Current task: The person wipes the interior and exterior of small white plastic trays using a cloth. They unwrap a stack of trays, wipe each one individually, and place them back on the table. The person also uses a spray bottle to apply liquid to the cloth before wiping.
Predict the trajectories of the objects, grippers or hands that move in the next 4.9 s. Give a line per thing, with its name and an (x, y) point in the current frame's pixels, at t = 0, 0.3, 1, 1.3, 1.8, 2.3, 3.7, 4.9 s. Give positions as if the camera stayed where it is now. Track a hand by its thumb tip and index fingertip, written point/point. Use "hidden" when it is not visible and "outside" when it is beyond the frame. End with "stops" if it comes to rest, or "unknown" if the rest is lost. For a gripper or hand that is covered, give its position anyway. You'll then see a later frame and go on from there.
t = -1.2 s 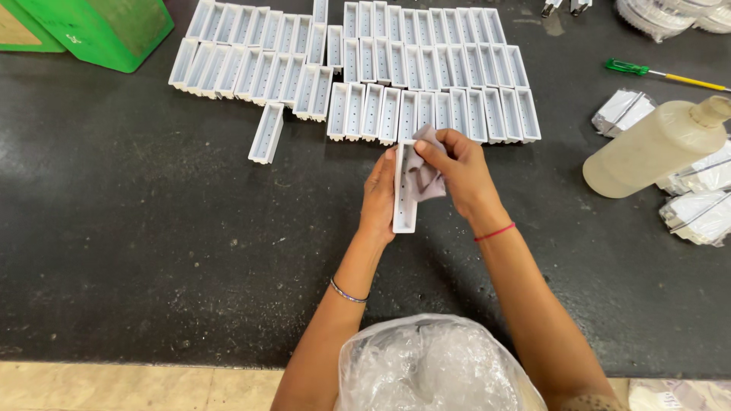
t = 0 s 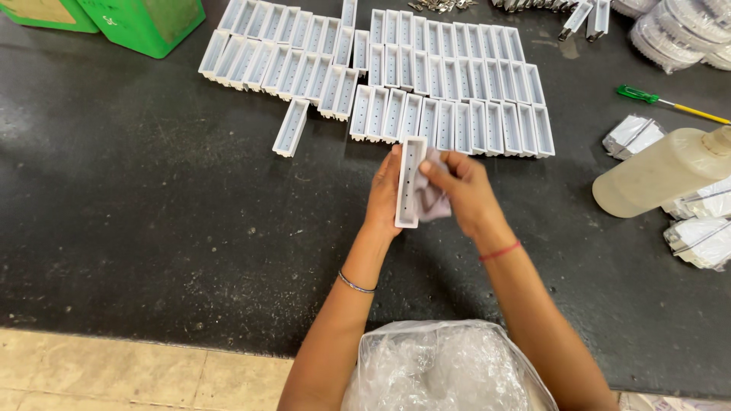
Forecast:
small white plastic tray: (410, 182) (402, 179) (420, 196) (426, 200) (420, 190) (407, 181) (372, 173) (380, 180)
pale lilac cloth: (432, 191) (413, 232) (453, 173) (461, 178) (456, 163) (411, 225) (404, 219) (427, 219)
left hand: (391, 150)/(413, 149) (386, 147)/(406, 144) (416, 157)/(432, 159) (425, 161)/(439, 163) (408, 153)/(430, 157) (399, 153)/(411, 160) (343, 154)/(366, 153) (362, 150)/(394, 145)
right hand: (426, 169)/(423, 171) (412, 206)/(414, 206) (438, 159)/(445, 141) (451, 154)/(453, 150) (457, 144)/(466, 133) (421, 203)/(412, 190) (415, 227)/(405, 203) (432, 208)/(431, 194)

